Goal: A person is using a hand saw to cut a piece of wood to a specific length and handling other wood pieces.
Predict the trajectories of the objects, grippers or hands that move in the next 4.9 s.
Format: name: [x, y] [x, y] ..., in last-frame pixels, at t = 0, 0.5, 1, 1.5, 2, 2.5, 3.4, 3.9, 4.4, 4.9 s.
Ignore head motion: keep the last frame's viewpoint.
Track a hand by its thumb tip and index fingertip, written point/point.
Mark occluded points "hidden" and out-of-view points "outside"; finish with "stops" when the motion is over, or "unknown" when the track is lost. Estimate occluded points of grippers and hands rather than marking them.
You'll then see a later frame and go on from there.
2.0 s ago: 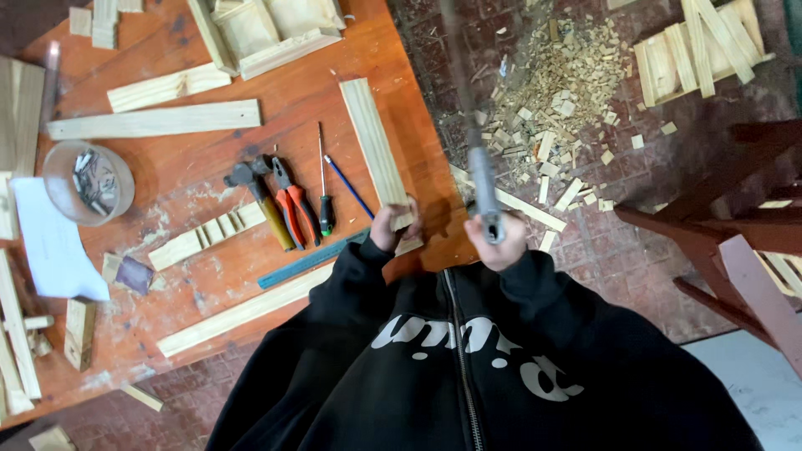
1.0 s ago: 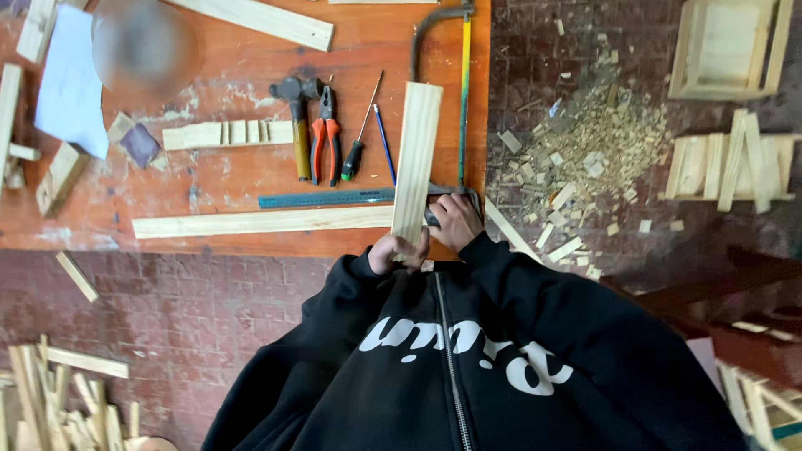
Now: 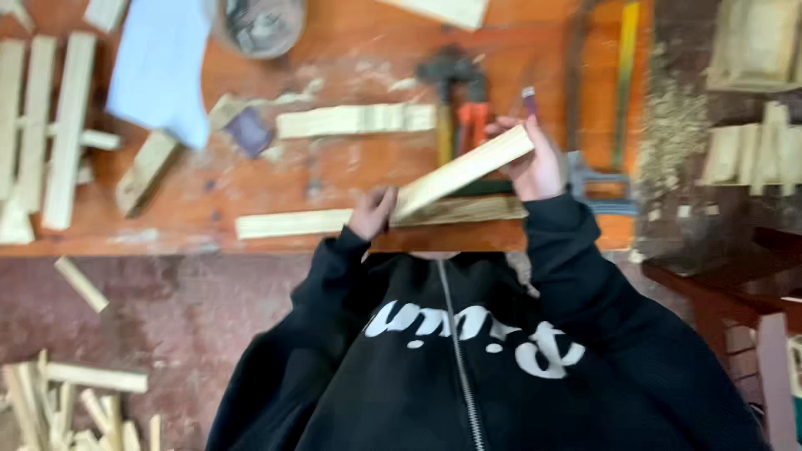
short pine slat: [461, 172] [387, 179] [374, 176] [373, 178] [363, 193] [364, 146] [322, 134] [314, 133] stops
bunch of small wooden blocks: [382, 119] [382, 119] [382, 119] [390, 129] [340, 98] [296, 106] [388, 132] [386, 131] [384, 131] [391, 131]
left hand: [393, 198]/[393, 206] [318, 181]/[317, 182] [306, 176]/[302, 172] [357, 157]/[369, 102] [317, 121]/[317, 81] [277, 131]/[270, 92] [361, 143]/[369, 126] [351, 141]/[368, 106] [347, 148]/[361, 106] [352, 206]/[349, 199]
right hand: [540, 124]/[501, 130] [425, 171]/[432, 153] [412, 180]/[410, 153] [396, 186]/[391, 161] [391, 191]/[384, 168] [386, 151]/[386, 126] [391, 145]/[389, 86] [397, 140]/[390, 98] [396, 146]/[394, 102] [455, 212]/[465, 192]

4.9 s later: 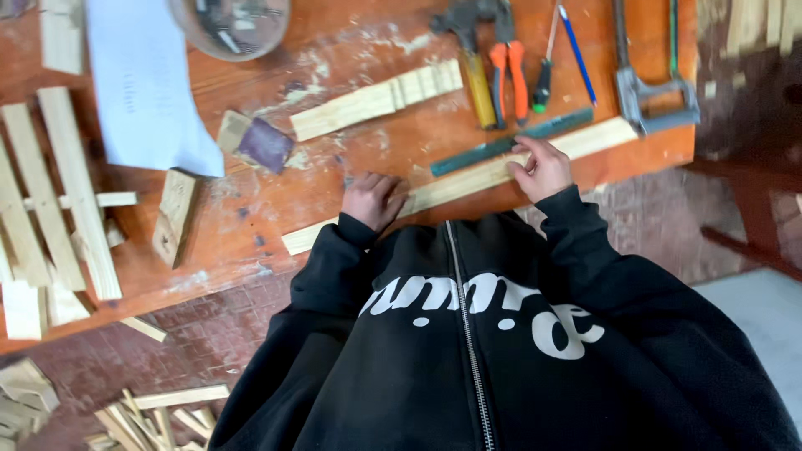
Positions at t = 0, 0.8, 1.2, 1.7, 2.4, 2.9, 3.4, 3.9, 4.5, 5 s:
long pine slat: [461, 184] [457, 188] [467, 199] [539, 181] [537, 178] [573, 179] [580, 168] [576, 169] [567, 171] [567, 175]
left hand: [401, 187]/[396, 179] [445, 202]/[446, 184] [455, 210]/[457, 192] [536, 198]/[534, 186] [534, 211]/[527, 208] [597, 197]/[579, 197] [564, 183]/[561, 186] [551, 182]/[555, 187] [544, 187]/[542, 189] [546, 191]/[543, 191]
right hand: [510, 161]/[517, 136] [591, 160]/[599, 123] [607, 179]/[607, 150] [617, 185]/[622, 156] [573, 181]/[565, 162] [637, 183]/[634, 162] [653, 174]/[656, 152] [642, 176]/[645, 155] [637, 178]/[636, 158] [637, 181]/[638, 161]

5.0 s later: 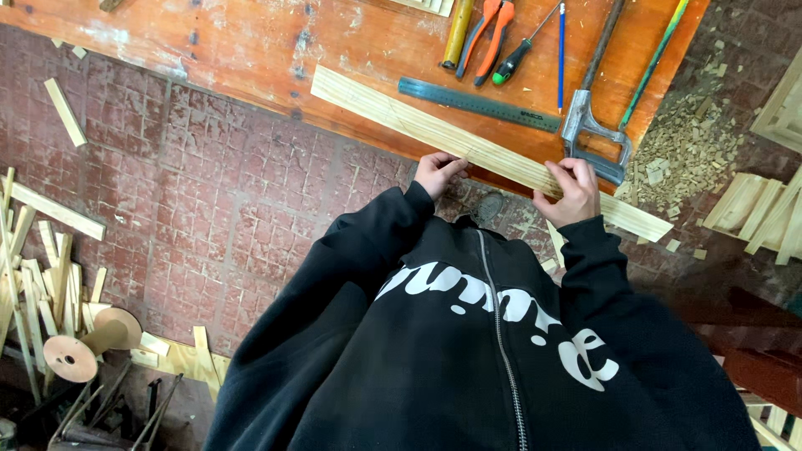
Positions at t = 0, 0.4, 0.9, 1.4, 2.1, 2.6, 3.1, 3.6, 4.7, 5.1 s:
hacksaw with grey metal handle: [627, 65] [627, 65] [627, 65] [627, 65] [627, 65] [627, 65] [627, 65] [627, 65] [627, 65] [641, 44]
long pine slat: [491, 157] [489, 155] [488, 153] [483, 151] [482, 149] [483, 146] [484, 148] [481, 136] outside [534, 97]
left hand: [467, 160]/[465, 163] [468, 164]/[466, 162] [467, 163]/[463, 162] [463, 155]/[460, 153] [466, 158]/[462, 154] [465, 156]/[461, 153] [466, 154]/[461, 154] [470, 143]/[469, 143] outside [550, 95]/[529, 82]
right hand: [541, 189]/[548, 162] [539, 189]/[547, 162] [537, 187]/[546, 161] [534, 185]/[546, 155] [534, 186]/[542, 160] [534, 186]/[541, 160] [533, 185]/[541, 159] [536, 181]/[550, 156] [547, 182]/[576, 147] [559, 175]/[578, 152]

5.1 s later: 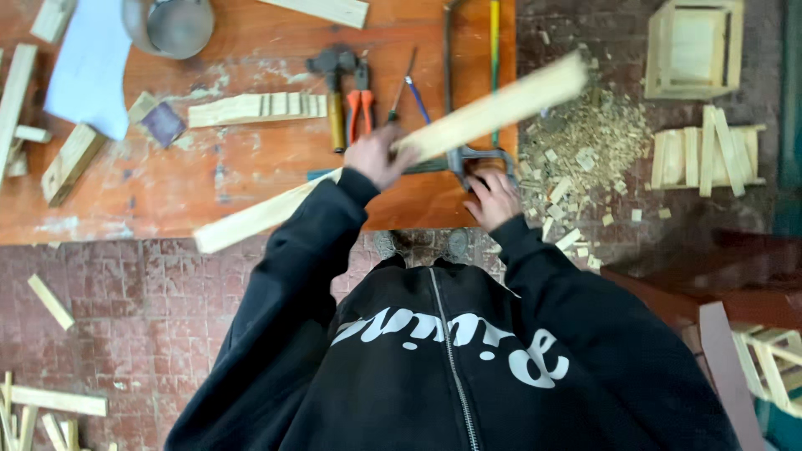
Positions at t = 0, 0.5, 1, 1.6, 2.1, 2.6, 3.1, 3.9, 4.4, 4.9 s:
hacksaw with grey metal handle: [472, 85] [513, 87] [664, 164] [644, 188] [608, 166] [597, 159] [601, 154] [605, 125] [584, 132] [596, 133]
long pine slat: [401, 153] [373, 190] [397, 199] [411, 195] [387, 188] [382, 181] stops
left hand: [411, 147]/[394, 143] [402, 194]/[382, 183] [439, 210]/[425, 191] [527, 214]/[526, 189] [531, 197]/[531, 174] [531, 197]/[533, 170] [536, 191]/[536, 168] stops
right hand: [464, 201]/[468, 178] [518, 172]/[531, 161] [639, 222]/[641, 234] [625, 262]/[620, 272] [579, 249]/[579, 265] [576, 249]/[578, 261] [577, 246]/[581, 264] [581, 219]/[588, 236] [557, 206]/[562, 221] [571, 222]/[580, 238]

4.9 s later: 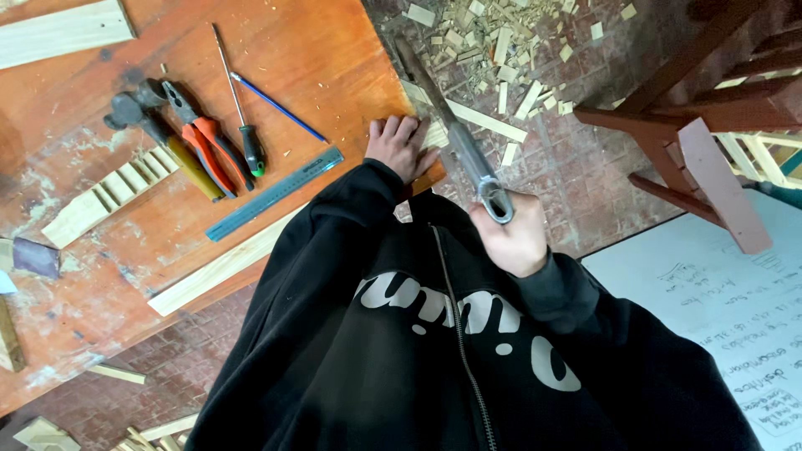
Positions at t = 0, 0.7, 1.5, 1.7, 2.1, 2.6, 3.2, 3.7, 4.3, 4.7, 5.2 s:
hacksaw with grey metal handle: [449, 125] [451, 118] [448, 134] [451, 139] [455, 137] [449, 149] [457, 151] stops
long pine slat: [269, 238] [269, 236] [292, 250] [294, 246] [298, 229] [298, 232] stops
left hand: [440, 150]/[429, 122] [440, 149]/[427, 122] [355, 214]/[347, 213] [348, 216]/[345, 213] [353, 229]/[344, 217] [350, 241]/[335, 231] [335, 222]/[294, 220] [332, 224]/[291, 222] [342, 219]/[308, 215] [400, 206]/[378, 187] [413, 203]/[393, 182]
right hand: [477, 204]/[491, 224] [481, 200]/[489, 218] [472, 210]/[481, 230] [477, 212]/[488, 234] [481, 205]/[490, 225] [483, 212]/[502, 236] [492, 210]/[504, 219] [489, 214]/[500, 235] stops

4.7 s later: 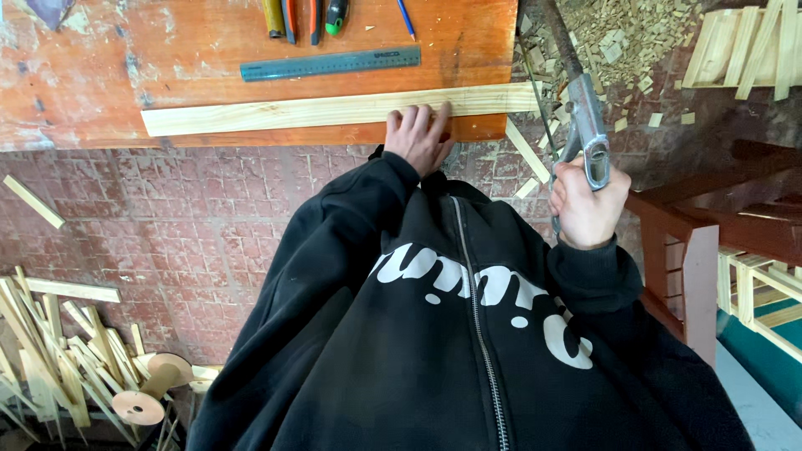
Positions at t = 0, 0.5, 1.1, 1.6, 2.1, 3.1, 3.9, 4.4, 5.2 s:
hacksaw with grey metal handle: [570, 81] [571, 80] [608, 83] [612, 85] [600, 76] [570, 72] [579, 51] [565, 24] [564, 23]
long pine slat: [342, 110] [343, 109] [363, 108] [368, 104] [356, 103] [342, 94] [338, 87] [325, 81] [328, 80]
left hand: [452, 138]/[446, 104] [468, 140]/[466, 104] [499, 110]/[492, 88] [497, 113]/[491, 94] [502, 116]/[509, 78] [509, 106]/[515, 74] [513, 103]/[516, 75] [519, 96]/[521, 71] [519, 98]/[510, 79]
right hand: [560, 163]/[560, 186] [562, 163]/[562, 185] [584, 168]/[591, 190] [587, 178]/[586, 198] [581, 174]/[578, 195] [548, 169]/[548, 193] [557, 147]/[559, 168] [549, 111]/[552, 133] [541, 109]/[542, 129]

